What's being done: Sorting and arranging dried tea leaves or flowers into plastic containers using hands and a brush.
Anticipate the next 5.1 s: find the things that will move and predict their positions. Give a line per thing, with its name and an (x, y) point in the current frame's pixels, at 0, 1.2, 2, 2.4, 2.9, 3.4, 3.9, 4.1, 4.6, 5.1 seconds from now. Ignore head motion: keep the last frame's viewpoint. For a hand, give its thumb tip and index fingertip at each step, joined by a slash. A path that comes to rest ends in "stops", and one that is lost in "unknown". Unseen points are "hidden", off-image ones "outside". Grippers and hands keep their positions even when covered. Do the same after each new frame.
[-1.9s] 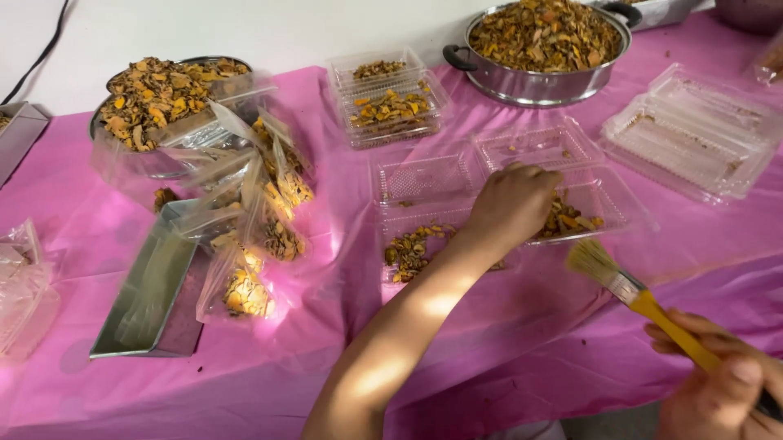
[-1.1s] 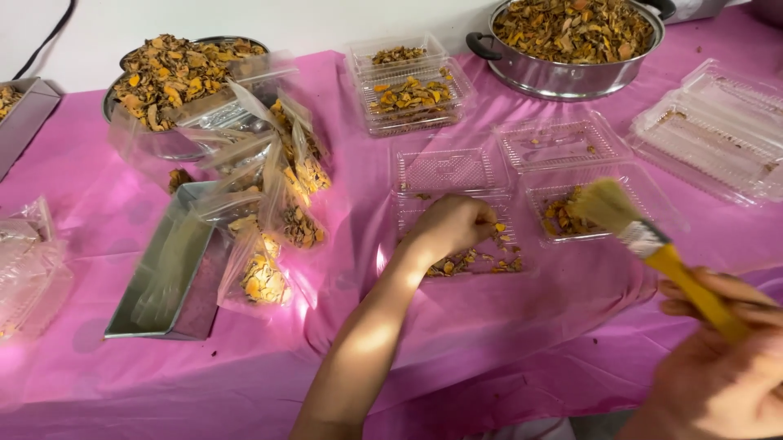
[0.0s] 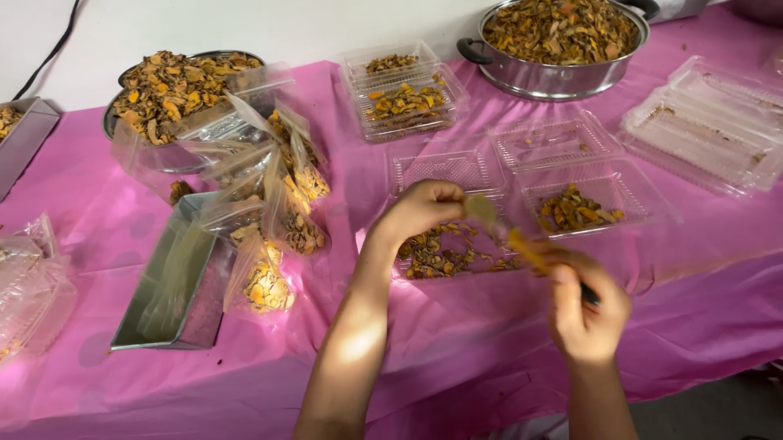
yellow-handled paintbrush: (524, 247) (579, 301) (671, 295) (592, 264) (509, 265) (507, 286) (726, 307) (752, 316) (614, 294) (507, 252)
dried orange-brown piece: (466, 202) (513, 226) hidden hidden hidden hidden hidden hidden hidden hidden
dried orange-brown piece: hidden hidden hidden (473, 220) (461, 209) (459, 214) (549, 179) hidden hidden hidden
left hand: (470, 214)/(469, 215) (520, 232)/(520, 220) (438, 242)/(432, 251) (469, 223)/(476, 223) (460, 209)/(464, 209) (452, 211)/(469, 207) (542, 187)/(536, 201) (495, 206)/(491, 209) (452, 230)/(468, 217) (456, 226)/(463, 219)
right hand: (570, 269)/(553, 258) (649, 326)/(620, 323) (781, 343)/(733, 336) (660, 309)/(629, 306) (558, 288)/(544, 290) (559, 306)/(541, 299) outside outside (685, 327)/(645, 318) (554, 272)/(539, 266)

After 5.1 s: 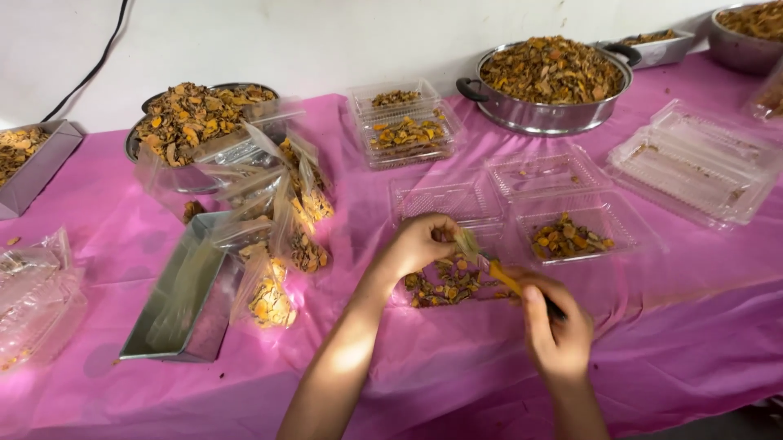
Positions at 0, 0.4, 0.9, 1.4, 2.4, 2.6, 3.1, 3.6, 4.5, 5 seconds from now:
yellow-handled paintbrush: (499, 273) (512, 280) (513, 288) (637, 315) (604, 320) (588, 317) (521, 294) (569, 306) (731, 350) (635, 324)
dried orange-brown piece: (448, 235) (452, 228) (458, 232) (552, 208) hidden hidden hidden hidden hidden hidden
dried orange-brown piece: hidden hidden hidden hidden (460, 257) (465, 250) (465, 241) (471, 240) hidden hidden
left hand: (453, 248)/(459, 241) (455, 244)/(466, 213) (455, 246)/(469, 228) (558, 212)/(575, 194) (453, 263)/(451, 268) (456, 252)/(470, 250) (459, 247)/(476, 236) (464, 241)/(480, 228) (540, 219)/(555, 205) (466, 275)/(472, 271)
right hand: (543, 292)/(529, 287) (546, 298)/(530, 290) (554, 328)/(535, 320) (715, 370)/(682, 352) (674, 356)/(649, 349) (651, 348)/(623, 343) (561, 331)/(545, 320) (633, 345)/(614, 335) outside/(762, 371) (714, 383)/(685, 368)

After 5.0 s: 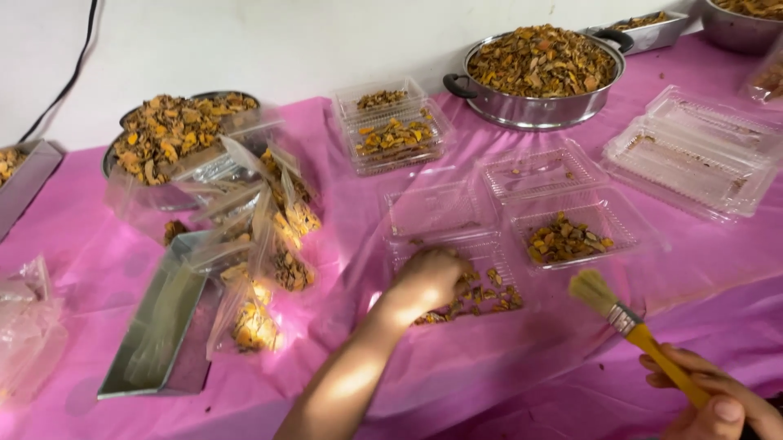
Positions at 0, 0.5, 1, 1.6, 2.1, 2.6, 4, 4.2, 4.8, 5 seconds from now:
yellow-handled paintbrush: (641, 336) (519, 298) (506, 293) (682, 331) (770, 369) (605, 332) (500, 278) (490, 294) (486, 295) (491, 273)
dried orange-brown piece: (467, 276) (462, 243) (461, 240) (458, 252) hidden hidden hidden hidden hidden hidden
dried orange-brown piece: hidden hidden hidden hidden hidden (471, 269) (451, 232) (452, 235) (451, 237) (444, 230)
left hand: (460, 285)/(466, 281) (456, 244)/(467, 232) (457, 244)/(470, 234) (457, 243)/(472, 241) (510, 280)/(494, 264) (452, 277)/(460, 281) (440, 247)/(463, 219) (443, 246)/(463, 227) (448, 241)/(460, 225) (446, 243)/(459, 219)
right hand: (730, 402)/(697, 383) (569, 329)/(550, 322) (547, 323)/(529, 313) (727, 419)/(711, 346) outside (677, 366)/(643, 354) (540, 299)/(528, 290) (533, 294)/(521, 286) (524, 290)/(506, 289) (527, 299)/(513, 290)

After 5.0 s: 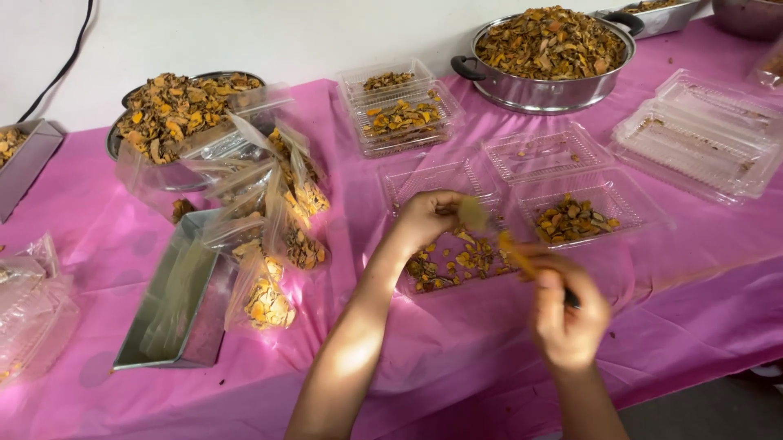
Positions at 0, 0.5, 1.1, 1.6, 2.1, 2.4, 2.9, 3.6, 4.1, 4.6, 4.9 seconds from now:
yellow-handled paintbrush: (511, 248) (640, 311) (731, 355) (712, 346) (612, 311) (520, 243) (523, 234) (507, 249) (552, 231) (514, 246) (516, 260)
dried orange-brown piece: (458, 209) (484, 222) hidden hidden hidden hidden hidden hidden hidden hidden hidden
dried orange-brown piece: hidden hidden hidden hidden (474, 235) (462, 216) (462, 213) (457, 210) (462, 202) (451, 190) (455, 195)
left hand: (459, 223)/(473, 199) (483, 229)/(497, 224) (462, 220)/(464, 224) (478, 255)/(465, 239) (469, 240)/(474, 241) (463, 220)/(467, 213) (461, 213)/(465, 206) (466, 217)/(472, 204) (460, 206)/(467, 194) (447, 195)/(457, 188) (451, 198)/(463, 191)

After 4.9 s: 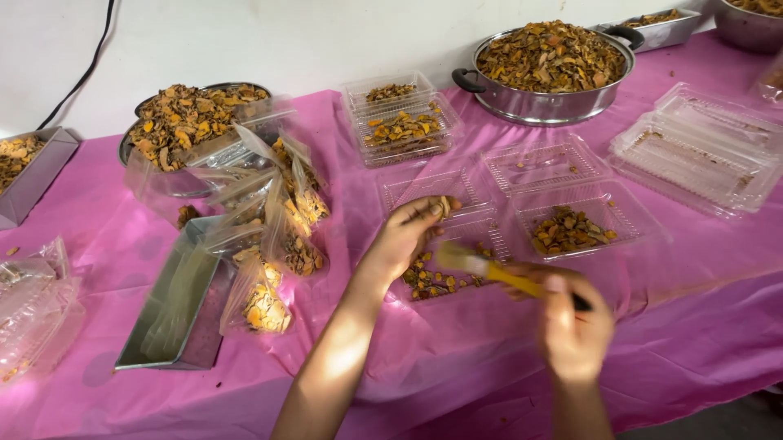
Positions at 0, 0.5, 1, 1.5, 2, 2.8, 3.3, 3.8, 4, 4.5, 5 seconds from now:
yellow-handled paintbrush: (498, 273) (769, 334) (701, 318) (509, 261) (536, 255) (492, 286) (609, 288) (748, 354) (711, 340) (690, 338) (674, 341)
clear plastic clamshell container: (440, 225) (440, 225) (440, 225) (440, 225) (440, 225) (440, 225) (440, 225) (440, 225) (440, 225) (440, 225) (462, 226)
dried orange-brown piece: (443, 207) (563, 212) hidden hidden hidden hidden hidden hidden hidden hidden hidden
dried orange-brown piece: hidden hidden hidden (463, 228) (460, 219) (455, 219) (461, 220) (554, 197) hidden hidden hidden
left hand: (439, 210)/(450, 203) (539, 216)/(553, 222) (476, 272)/(475, 263) (467, 232)/(473, 223) (460, 218)/(465, 205) (456, 215)/(463, 204) (462, 222)/(468, 212) (562, 204)/(570, 193) (505, 251)/(491, 245) (470, 259)/(471, 248) (474, 259)/(473, 255)
right hand: (560, 279)/(538, 282) outside outside (571, 281)/(554, 278) (586, 284)/(567, 277) (540, 280)/(523, 281) (680, 310)/(656, 306) outside/(781, 374) outside/(746, 348) outside/(753, 359) (774, 375)/(744, 365)

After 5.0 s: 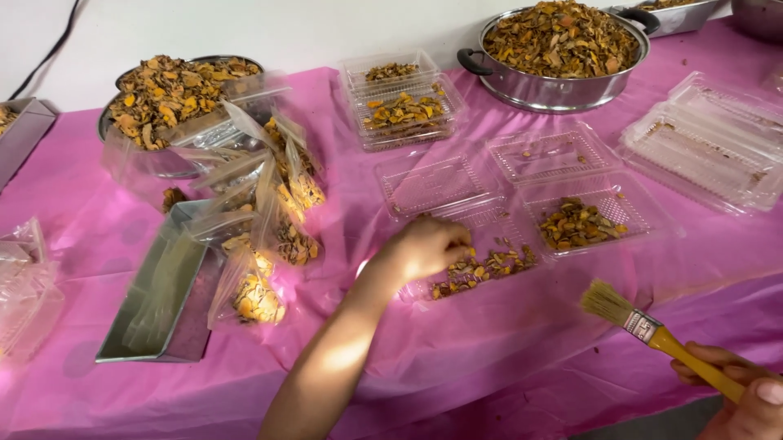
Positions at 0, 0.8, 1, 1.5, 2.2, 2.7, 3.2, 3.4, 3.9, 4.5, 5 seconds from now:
yellow-handled paintbrush: (664, 341) (572, 323) (559, 306) (536, 287) (527, 293) (724, 348) (645, 322) (563, 281) (515, 276) (496, 318) (471, 307)
dried orange-brown piece: hidden (465, 254) (463, 250) (464, 236) (469, 241) hidden hidden hidden hidden hidden hidden
dried orange-brown piece: hidden hidden hidden hidden hidden hidden (474, 253) (470, 234) (467, 221) stops
left hand: (462, 251)/(462, 248) (462, 267)/(452, 255) (454, 261)/(456, 254) (464, 239)/(462, 239) (469, 244)/(470, 240) (519, 211)/(548, 188) (468, 253)/(480, 253) (472, 236)/(481, 223) (471, 222)/(476, 191) (469, 218)/(474, 191) (472, 223)/(476, 200)
right hand: (765, 380)/(734, 367) (639, 332)/(614, 337) (628, 332)/(602, 329) (583, 339)/(556, 315) (602, 332)/(584, 326) outside (735, 356)/(692, 355) (619, 319)/(595, 310) (571, 287)/(547, 277) (496, 258)/(494, 257) (473, 248)/(469, 248)

